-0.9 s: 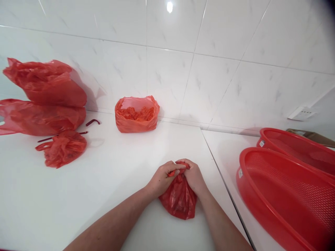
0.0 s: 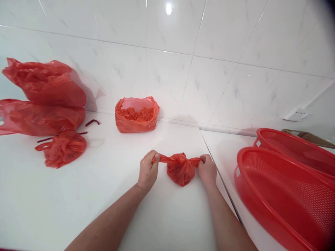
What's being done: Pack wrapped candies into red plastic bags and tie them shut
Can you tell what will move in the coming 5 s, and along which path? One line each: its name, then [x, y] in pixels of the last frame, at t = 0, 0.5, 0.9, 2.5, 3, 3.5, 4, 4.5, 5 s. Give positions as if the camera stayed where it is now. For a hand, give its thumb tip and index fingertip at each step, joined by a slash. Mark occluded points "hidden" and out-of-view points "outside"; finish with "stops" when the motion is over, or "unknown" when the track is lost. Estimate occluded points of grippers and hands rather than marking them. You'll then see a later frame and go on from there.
small filled red plastic bag: [181, 169] [175, 176] [96, 148] [80, 150] stops
red plastic bag with handles: hidden hidden hidden hidden [141, 102] [179, 145] [188, 156] [183, 156] [174, 154]
red bag of spare bags: [137, 116] [137, 116] [137, 116] [137, 116] [140, 125] [132, 123] stops
left hand: [158, 153]/[157, 164] [178, 186]/[179, 164] [106, 146]/[104, 138] unknown
right hand: [202, 162]/[200, 158] [184, 159]/[181, 161] [181, 162]/[178, 162] [182, 159]/[180, 160] [183, 158]/[180, 160] [187, 155]/[180, 155] [205, 151]/[203, 149] [184, 156]/[179, 153] [190, 158]/[194, 159]

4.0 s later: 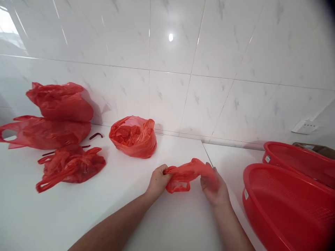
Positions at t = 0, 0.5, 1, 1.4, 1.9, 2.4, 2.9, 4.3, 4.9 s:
red plastic bag with handles: [188, 174] [182, 174] [174, 170] [179, 167] [187, 183] [178, 176] [181, 190] [180, 186] [175, 186]
left hand: [170, 174]/[166, 176] [176, 182]/[178, 171] [160, 168]/[159, 169] [153, 170]/[150, 158] [157, 166]/[159, 167] [159, 170]/[161, 168] [172, 191]/[177, 193] [169, 202]/[176, 184] [163, 180]/[162, 169]
right hand: [207, 168]/[205, 166] [184, 174]/[178, 170] [191, 175]/[195, 176] [209, 170]/[210, 169] [214, 173]/[212, 171] [193, 176]/[189, 171] [179, 199]/[176, 180] [182, 196]/[181, 179] [197, 180]/[192, 173]

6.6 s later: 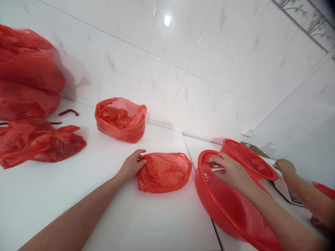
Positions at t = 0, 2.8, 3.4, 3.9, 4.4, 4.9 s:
red plastic bag with handles: [164, 172] [165, 174] [163, 175] [165, 176] [173, 175] [179, 181]
dark red wrapped candies: [217, 167] [154, 172] [154, 172] [154, 172] hidden hidden
left hand: [146, 160]/[146, 152] [148, 162]/[147, 152] [146, 163]/[146, 152] [145, 175]/[141, 175] [160, 137]/[152, 133] [150, 129]/[160, 125]

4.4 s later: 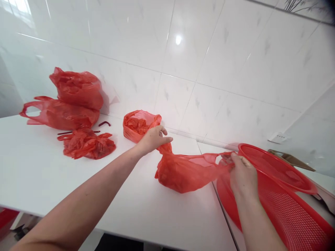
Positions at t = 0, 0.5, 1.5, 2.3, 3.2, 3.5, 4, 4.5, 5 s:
red plastic bag with handles: [184, 172] [192, 178] [182, 179] [188, 176] [184, 180] [182, 182] [143, 173] [86, 163] [76, 158]
left hand: [172, 139]/[166, 136] [164, 131]/[172, 129] [178, 147]/[177, 150] [182, 157]/[183, 159] [185, 197]/[186, 164] [179, 180]/[181, 167] [137, 174]/[139, 165] [111, 168]/[109, 150] [142, 123]/[145, 121]
right hand: [232, 153]/[231, 158] [245, 150]/[240, 161] [193, 145]/[182, 148] [194, 155]/[190, 154] unknown

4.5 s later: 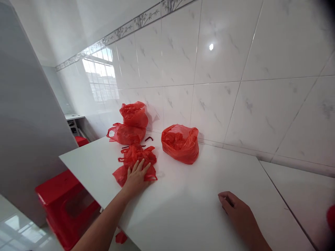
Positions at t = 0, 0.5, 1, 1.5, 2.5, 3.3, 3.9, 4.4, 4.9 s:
red plastic bag with handles: [133, 175] [127, 171] hidden hidden hidden hidden hidden hidden hidden
red bag of spare bags: [180, 144] [180, 144] [189, 153] [198, 163] [195, 142] [193, 145] [191, 144] stops
red plastic bag with handles: hidden hidden hidden [201, 154] [216, 182] [208, 186] [230, 192] [233, 202] [221, 193]
small crumpled red bag: hidden hidden hidden hidden hidden hidden [231, 153] [244, 164] [244, 164]
left hand: [152, 182]/[151, 164] [176, 138]/[179, 136] unknown
right hand: [221, 197]/[220, 202] [222, 197]/[220, 201] [224, 196]/[222, 200] [207, 183]/[216, 169] [238, 178]/[232, 176] [230, 181]/[233, 172] [253, 183]/[247, 183] [259, 188]/[258, 188] [247, 202]/[242, 199]

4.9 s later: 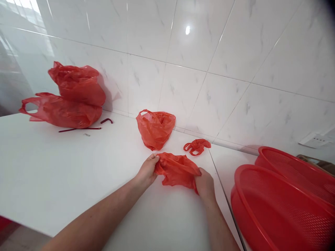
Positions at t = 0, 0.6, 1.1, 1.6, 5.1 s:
red plastic bag with handles: [178, 171] [180, 169] [178, 168] [182, 175] [186, 175]
left hand: [161, 156]/[160, 158] [157, 150]/[157, 157] [152, 146]/[154, 147] [165, 177]/[169, 176] [167, 165]/[164, 157]
right hand: [195, 174]/[192, 173] [216, 163]/[208, 165] [184, 175]/[189, 169] [187, 179]/[196, 167] unknown

